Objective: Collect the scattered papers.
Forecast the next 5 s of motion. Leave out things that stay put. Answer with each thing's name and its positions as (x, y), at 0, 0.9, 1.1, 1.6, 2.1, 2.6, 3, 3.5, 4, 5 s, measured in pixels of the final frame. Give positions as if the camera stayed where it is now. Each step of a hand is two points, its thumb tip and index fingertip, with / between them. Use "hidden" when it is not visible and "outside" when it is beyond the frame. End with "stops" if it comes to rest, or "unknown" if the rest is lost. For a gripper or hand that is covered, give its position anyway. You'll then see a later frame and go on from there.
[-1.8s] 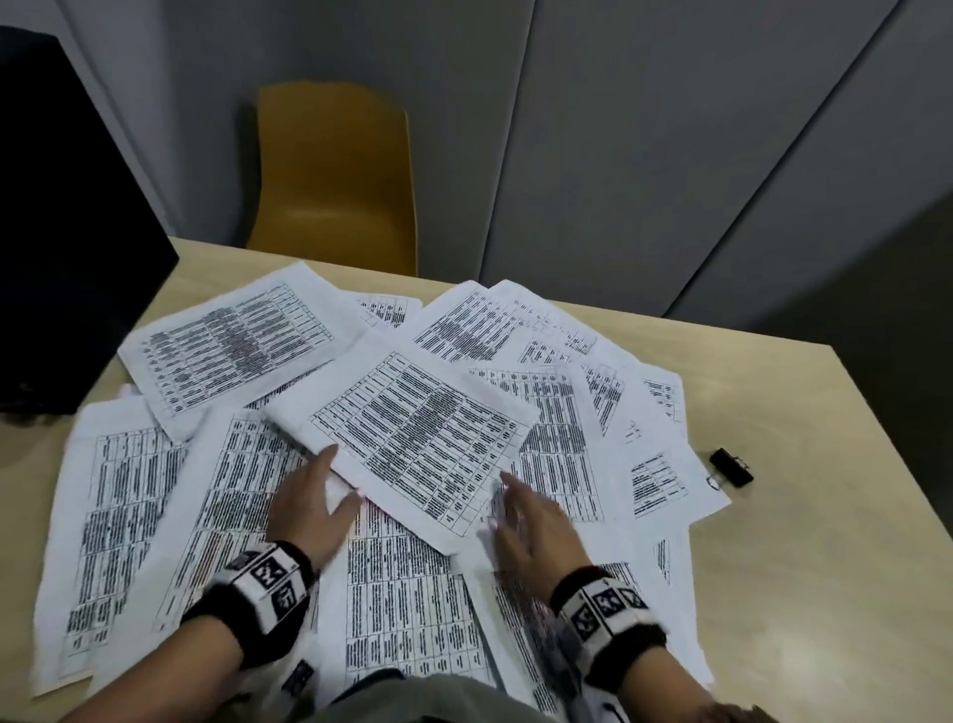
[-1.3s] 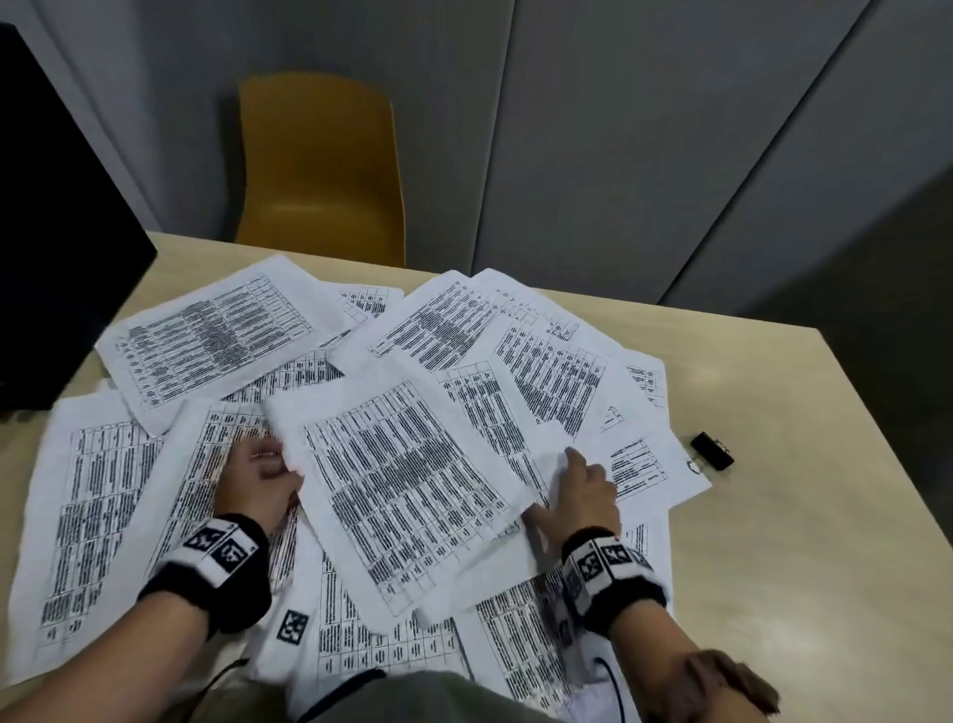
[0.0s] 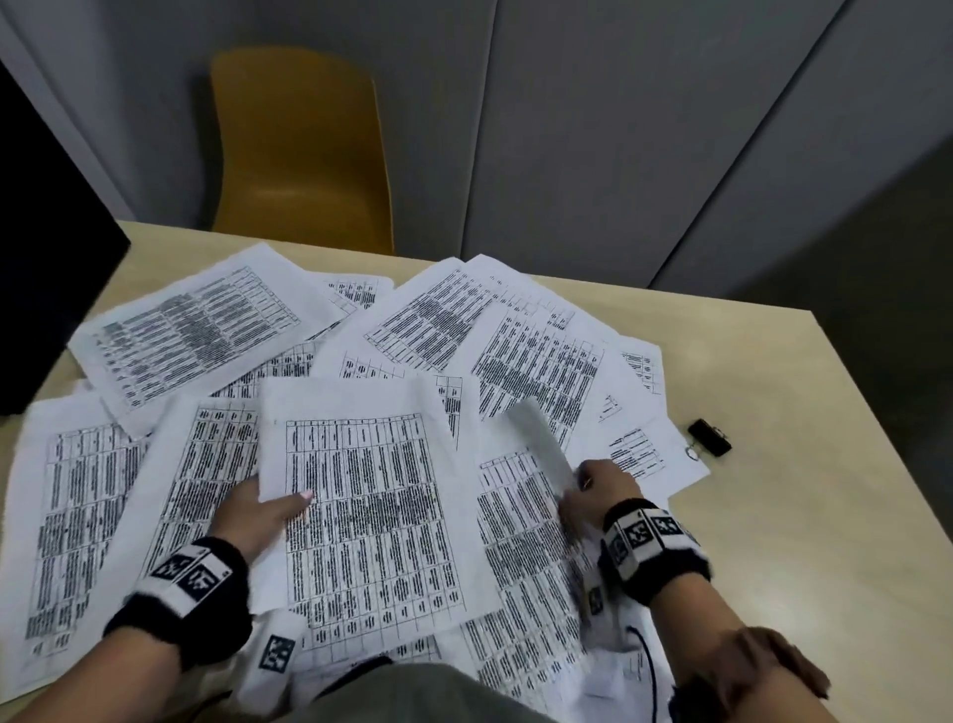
stack of printed papers: (369, 514) (394, 515) (423, 523) (447, 500) (442, 501) (409, 495) (333, 530) (292, 534) (308, 536) (302, 522)
printed sheet: (432, 321) (432, 321) (432, 321) (432, 321) (432, 321) (432, 321) (432, 321) (432, 321) (412, 321) (475, 366)
left hand: (311, 495)/(296, 484) (326, 488)/(316, 475) (362, 487)/(358, 469) (351, 481)/(356, 467) (215, 503)/(143, 476) (217, 556)/(213, 538) (251, 554)/(238, 533) (202, 564)/(196, 565) (225, 565)/(213, 562) (236, 546)/(212, 537)
right hand: (564, 490)/(578, 492) (535, 484)/(536, 485) (497, 506)/(504, 483) (527, 513)/(525, 483) (512, 504)/(515, 483) (491, 501)/(490, 475) (417, 497)/(421, 485) (456, 389)/(535, 358) (449, 384)/(525, 347) (497, 451)/(498, 434)

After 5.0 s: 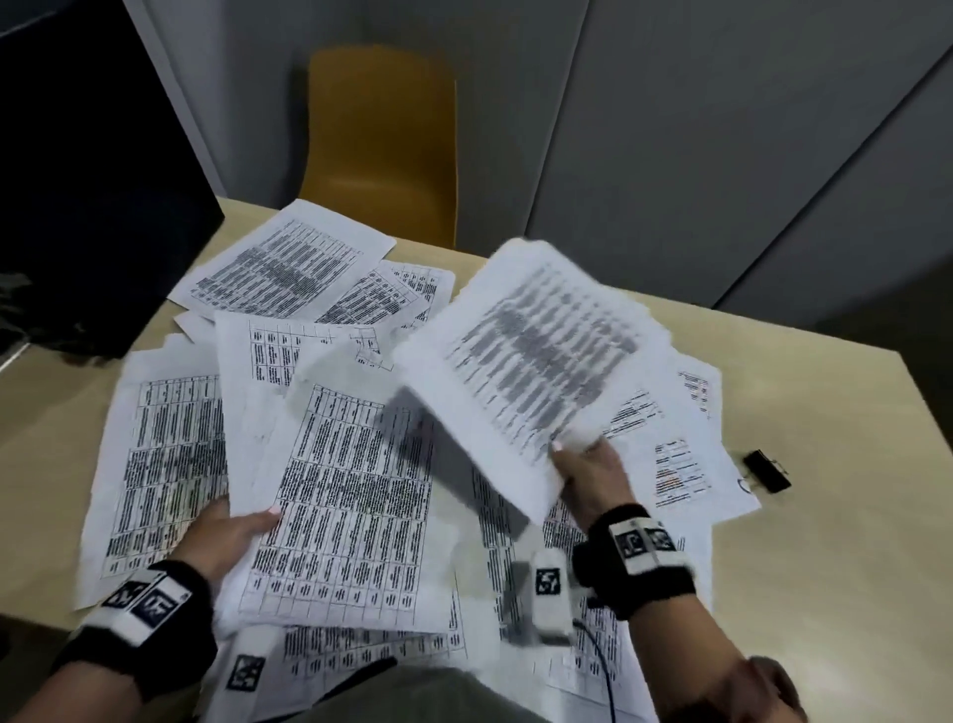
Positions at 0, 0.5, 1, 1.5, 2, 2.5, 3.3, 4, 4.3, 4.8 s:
stack of printed papers: (345, 492) (376, 463) (370, 456) (369, 454) (370, 455) (371, 456) (370, 458) (371, 460) (370, 462) (328, 504)
printed sheet: (539, 358) (387, 441) (379, 436) (384, 435) (383, 435) (384, 435) (383, 438) (379, 441) (376, 442) hidden
bunch of printed sheets: (584, 395) (576, 394) (579, 394) (569, 469) (570, 470) (571, 471) (573, 469) (622, 368) (647, 263) (496, 328)
left hand: (286, 504)/(265, 493) (302, 509)/(259, 501) (291, 517)/(285, 512) (285, 523)/(289, 510) (288, 522)/(291, 509) (283, 523)/(285, 511) (284, 517)/(277, 505) (287, 513)/(278, 504) (288, 509)/(262, 508) (289, 514)/(258, 509)
right hand: (540, 451)/(543, 435) (581, 436)/(623, 444) (636, 437)/(666, 439) (646, 481)/(731, 488) (677, 481)/(733, 501) (677, 479)/(697, 476) (597, 515)/(617, 523) (667, 427)/(677, 439) (639, 366)/(639, 393) (520, 390)/(526, 387)

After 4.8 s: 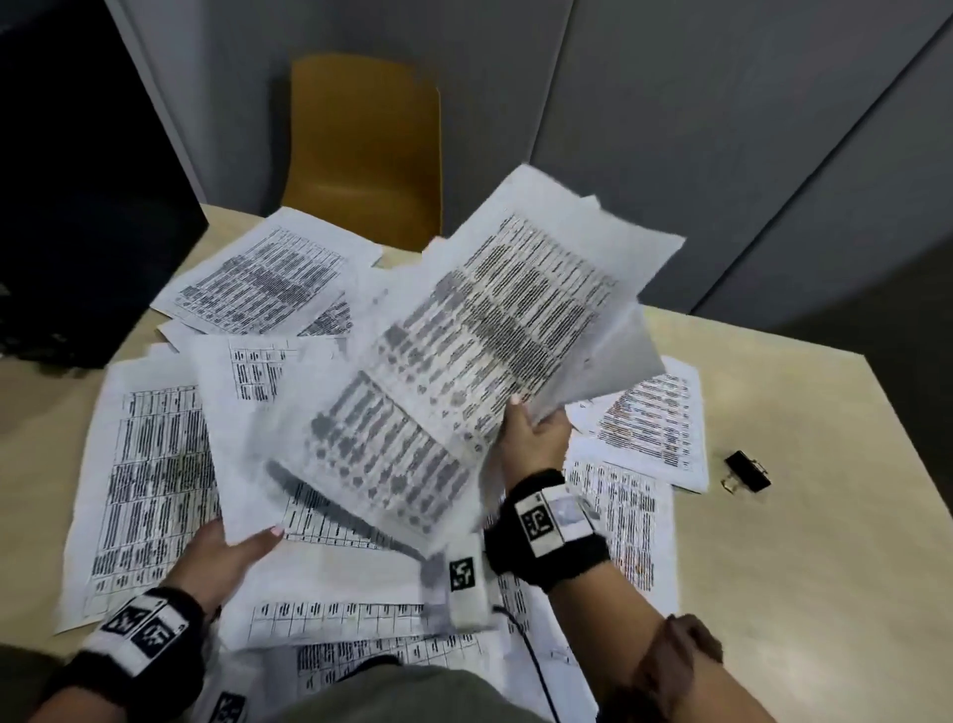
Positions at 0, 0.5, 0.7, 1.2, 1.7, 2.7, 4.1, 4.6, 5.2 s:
stack of printed papers: (320, 514) (387, 484) (379, 477) (402, 483) (451, 451) (467, 447) (481, 447) (476, 437) (474, 449)
bunch of printed sheets: (491, 335) (396, 465) (391, 455) hidden hidden hidden hidden hidden hidden
bunch of printed sheets: (262, 279) (262, 279) (262, 279) (262, 279) (262, 279) (267, 389) (288, 401) (299, 401) (292, 409)
left hand: (282, 525)/(247, 521) (302, 519)/(256, 514) (289, 511)/(252, 509) (329, 505)/(305, 493) (294, 404)/(292, 394) (225, 473)/(162, 427) (176, 391)/(133, 381) (169, 366)/(161, 350) (169, 436)/(148, 473)
right hand: (515, 397)/(520, 394) (450, 498)/(471, 498) (453, 481)/(493, 475) (453, 501)/(498, 511) (504, 490)/(504, 499) (508, 482)/(533, 498) (509, 495)/(536, 517) (507, 488)/(544, 520) (513, 486)/(548, 514)

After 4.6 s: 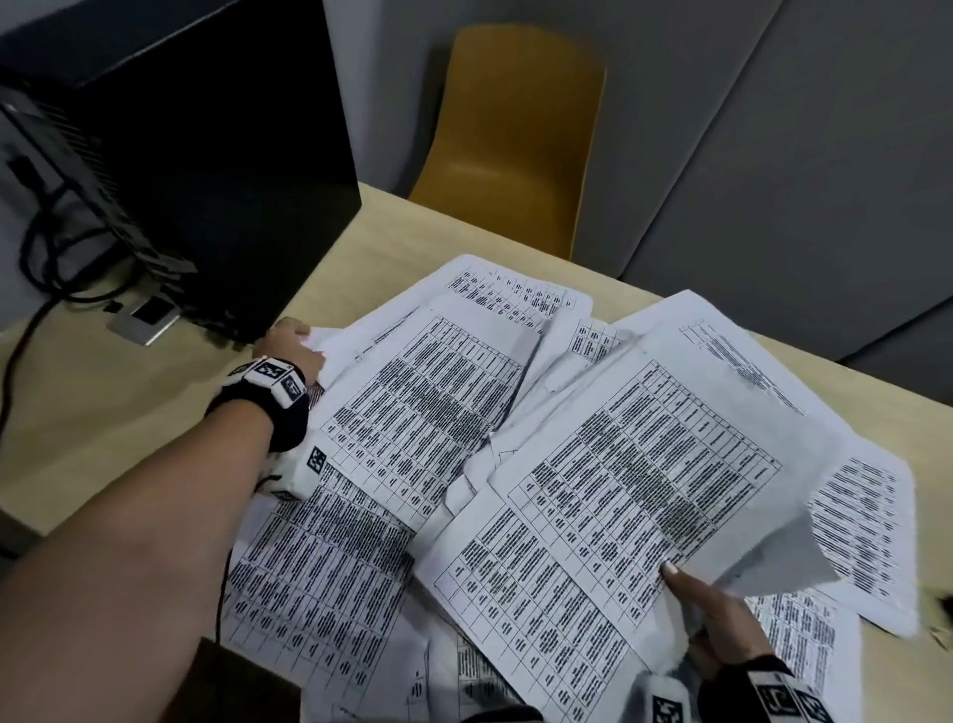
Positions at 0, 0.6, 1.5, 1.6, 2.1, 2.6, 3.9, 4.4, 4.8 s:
stack of printed papers: (618, 499) (615, 514) (612, 521) (610, 522) (608, 518) (611, 518) (592, 505) (621, 486) (667, 497)
bunch of printed sheets: (424, 405) (424, 431) (431, 451) (433, 453) (439, 441) (400, 381) (593, 489) (657, 468) hidden
left hand: (314, 353)/(308, 333) (310, 431)/(285, 460) (357, 498)/(327, 482) (366, 506)/(338, 487) (396, 462)/(372, 465) (288, 404)/(282, 397) (491, 483)/(472, 458) (403, 418)/(367, 388) (421, 422)/(396, 394)
right hand: (654, 576)/(692, 626) (656, 571)/(704, 627) (658, 575)/(706, 629) (661, 575)/(707, 630) (661, 580)/(681, 608) (649, 575)/(682, 607) (641, 570)/(661, 580) (665, 560)/(705, 617) (720, 591)/(734, 631)

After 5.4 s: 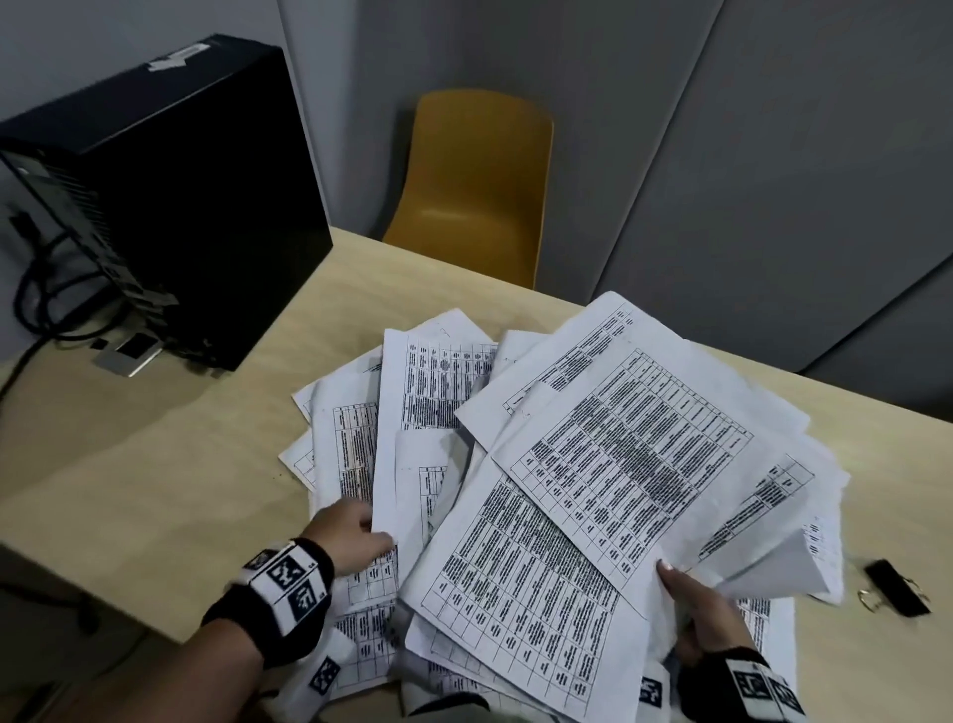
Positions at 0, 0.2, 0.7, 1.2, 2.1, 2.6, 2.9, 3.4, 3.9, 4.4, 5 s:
stack of printed papers: (603, 492) (603, 496) (601, 492) (600, 493) (599, 492) (598, 498) (598, 496) (598, 495) (595, 493) (587, 498) (583, 498)
bunch of printed sheets: (395, 440) (387, 453) (394, 448) (397, 451) (394, 457) (389, 466) (384, 467) (387, 465) (400, 453) (402, 454) (418, 285)
left hand: (393, 534)/(388, 536) (351, 480)/(310, 454) (361, 440)/(327, 413) (368, 469)/(331, 416) (352, 448)/(338, 443) (341, 502)/(324, 475) (321, 499)/(310, 468) (322, 408)/(306, 399) (401, 491)/(387, 468) (365, 477)/(368, 472) (289, 346)/(333, 302)
right hand: (653, 568)/(663, 590) (650, 569)/(661, 591) (647, 570)/(645, 584) (645, 568)/(659, 593) (644, 561)/(644, 588) (640, 571)/(644, 588) (635, 564)/(638, 583) (646, 568)/(646, 580) (649, 566)/(646, 577) (645, 572)/(645, 578) (633, 565)/(645, 575)

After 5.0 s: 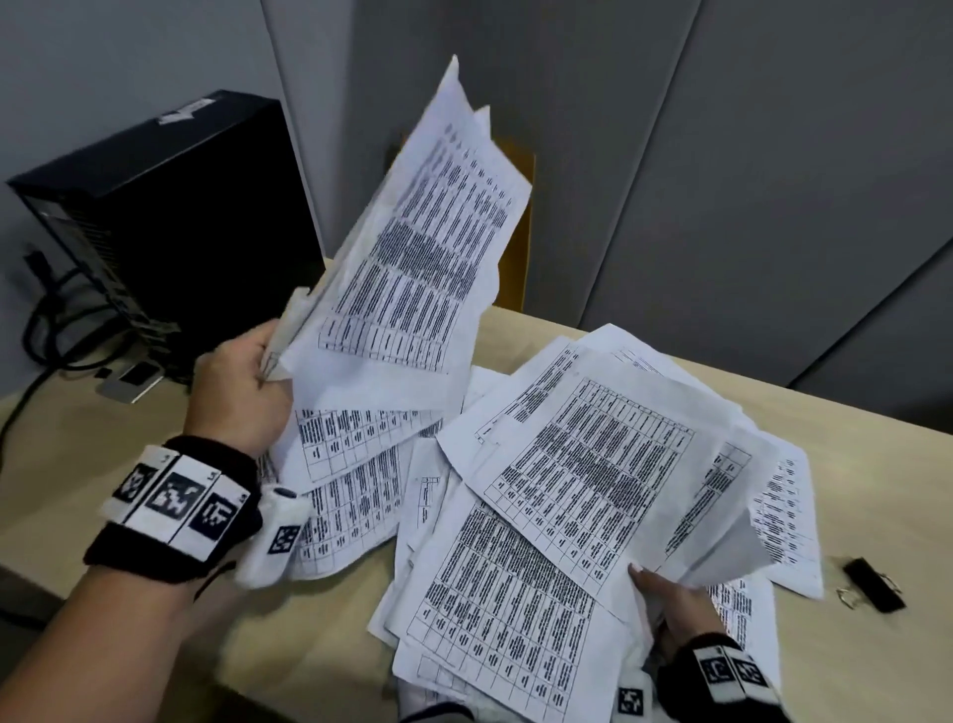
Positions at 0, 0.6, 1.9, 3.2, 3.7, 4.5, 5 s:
stack of printed papers: (569, 507) (580, 506) (559, 483) (524, 469) (504, 511) (378, 468) (372, 462)
bunch of printed sheets: (402, 306) (515, 260) (556, 442) hidden hidden hidden hidden
printed sheet: hidden hidden hidden hidden (678, 412) (642, 402) (660, 438)
left hand: (283, 363)/(324, 321) (384, 297)/(386, 282) (465, 495)/(441, 465) (414, 477)/(415, 463) (415, 536)/(427, 519) (306, 530)/(315, 534) (303, 526)/(311, 536)
right hand: (618, 569)/(632, 581) (617, 566)/(638, 572) (633, 580)/(618, 571) (587, 594)/(576, 566) (574, 580)/(586, 577) (678, 466)/(695, 501) (737, 523)/(719, 515)

